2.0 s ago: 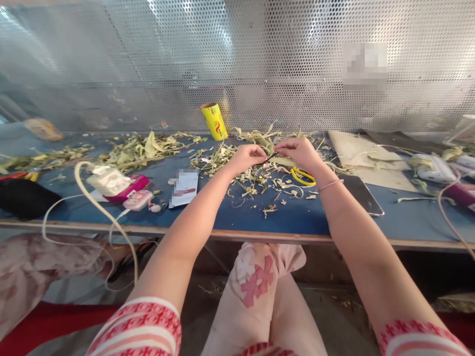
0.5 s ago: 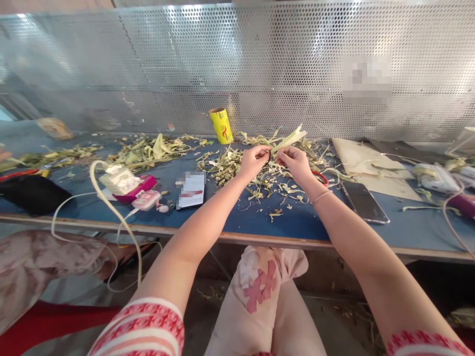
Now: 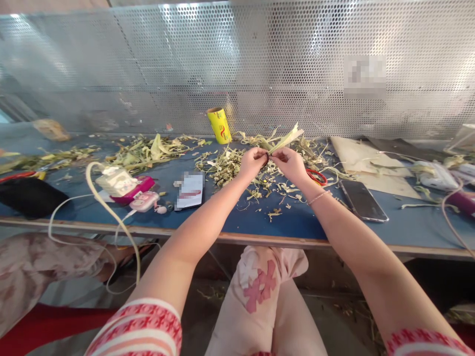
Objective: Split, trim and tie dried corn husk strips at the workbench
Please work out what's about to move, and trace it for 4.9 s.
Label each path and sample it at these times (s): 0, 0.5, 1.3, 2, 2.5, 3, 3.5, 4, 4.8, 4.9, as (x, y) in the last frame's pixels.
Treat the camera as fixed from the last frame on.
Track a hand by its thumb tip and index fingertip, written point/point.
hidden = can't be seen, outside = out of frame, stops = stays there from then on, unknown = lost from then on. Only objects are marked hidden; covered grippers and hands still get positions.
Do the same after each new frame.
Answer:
pale green corn husk bundle with dark tie: (284, 141) (281, 140) (282, 138) (285, 137) (288, 134) (290, 135) (277, 149) (268, 150) stops
left hand: (268, 157)/(268, 155) (267, 155)/(265, 156) (273, 153)/(266, 156) (281, 156)/(271, 157) (283, 157)/(276, 153) (283, 158)/(281, 151) (278, 154)/(280, 154) (275, 165)/(271, 165) (269, 165)/(265, 165) (265, 166)/(263, 166)
right hand: (271, 159)/(272, 158) (264, 163)/(269, 155) (273, 158)/(275, 159) (278, 155)/(278, 156) (281, 154)/(281, 156) (283, 155)/(281, 157) (281, 155)/(281, 158) (274, 165)/(275, 164) (273, 167)/(274, 170) (274, 167)/(274, 170)

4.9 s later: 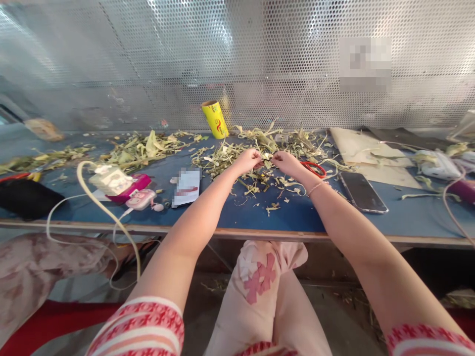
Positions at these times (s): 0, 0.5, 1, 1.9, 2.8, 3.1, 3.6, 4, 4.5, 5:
left hand: (263, 160)/(261, 160) (254, 157)/(252, 158) (257, 150)/(254, 152) (261, 157)/(262, 155) (271, 161)/(271, 162) (271, 155)/(267, 157) stops
right hand: (272, 161)/(272, 164) (277, 165)/(274, 167) (267, 165)/(268, 171) (271, 157)/(269, 161) (270, 154)/(267, 156) stops

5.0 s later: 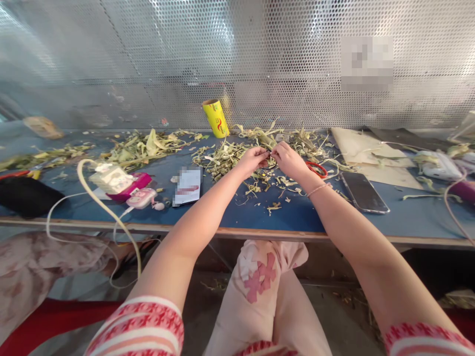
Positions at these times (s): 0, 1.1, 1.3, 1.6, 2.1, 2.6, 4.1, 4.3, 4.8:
left hand: (271, 153)/(268, 155) (272, 151)/(268, 153) (271, 155)/(269, 151) (271, 155)/(269, 151) (271, 154)/(268, 150) (264, 158)/(266, 155) (253, 162)/(255, 162) (254, 162)/(255, 162) (262, 162)/(259, 164)
right hand: (272, 154)/(270, 157) (272, 155)/(271, 157) (275, 154)/(273, 157) (277, 154)/(273, 156) (274, 156)/(270, 156) (278, 155)/(275, 148) (264, 178)/(272, 180) (267, 179)/(275, 179) (262, 164)/(266, 168)

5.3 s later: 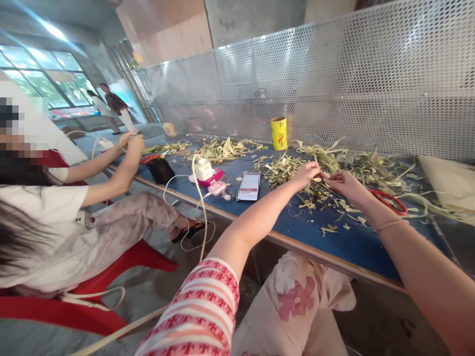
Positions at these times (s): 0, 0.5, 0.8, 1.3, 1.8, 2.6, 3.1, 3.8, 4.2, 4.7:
pale green corn husk bundle with dark tie: (327, 160) (327, 160) (327, 160) (327, 160) (330, 164) (330, 157) (312, 151) (318, 151) (313, 149) (313, 144)
scissors with red and yellow handles: (384, 202) (384, 202) (384, 202) (384, 202) (384, 202) (384, 202) (384, 202) (377, 200) (378, 193) (370, 169)
left hand: (319, 173)/(316, 173) (318, 175)/(316, 173) (315, 173)/(310, 170) (314, 177)/(313, 173) (324, 173)/(324, 169) (337, 177)/(332, 174) (319, 165)/(318, 166) (317, 163)/(316, 165) (312, 166)/(313, 163) (314, 164)/(312, 157)
right hand: (321, 181)/(329, 178) (317, 181)/(325, 180) (319, 183)/(325, 188) (317, 187)/(325, 195) (324, 180)/(327, 181) (330, 174)/(333, 172) (346, 182)/(354, 176) (366, 201)/(368, 197) (372, 190)/(380, 181) (354, 178)/(361, 161)

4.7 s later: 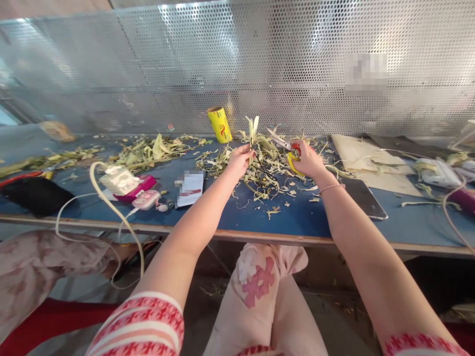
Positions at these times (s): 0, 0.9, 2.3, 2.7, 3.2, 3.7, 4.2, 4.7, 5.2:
pale green corn husk bundle with dark tie: (252, 133) (267, 134) (267, 142) (271, 137) (263, 138) (265, 141) (263, 140) (266, 142) (272, 143)
scissors with red and yellow handles: (290, 151) (280, 159) (278, 162) (278, 157) (280, 166) stops
left hand: (255, 152)/(252, 146) (258, 154)/(252, 147) (259, 153)/(252, 150) (257, 151)/(252, 148) (249, 148)/(248, 144) (248, 150)/(254, 147) (248, 150)/(256, 147) (251, 152)/(259, 149) (254, 153)/(264, 150)
right hand: (289, 160)/(293, 144) (279, 166)/(282, 151) (282, 166)/(283, 159) (278, 161)/(283, 155) (274, 168)/(281, 163) (272, 169)/(281, 167) (274, 167)/(283, 171) (268, 169)/(278, 170) (269, 167)/(279, 170)

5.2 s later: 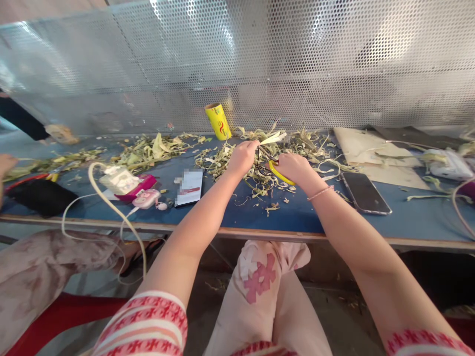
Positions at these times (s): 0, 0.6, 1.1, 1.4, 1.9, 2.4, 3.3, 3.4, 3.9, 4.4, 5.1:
pale green corn husk bundle with dark tie: (270, 138) (273, 138) (271, 139) (270, 138) (268, 141) (260, 138) (272, 143) stops
left hand: (252, 149)/(262, 146) (256, 149)/(264, 146) (255, 145)/(261, 145) (254, 145)/(261, 146) (253, 145)/(260, 145) (244, 143)/(250, 141) (256, 146)/(262, 147) (255, 146)/(262, 147) stops

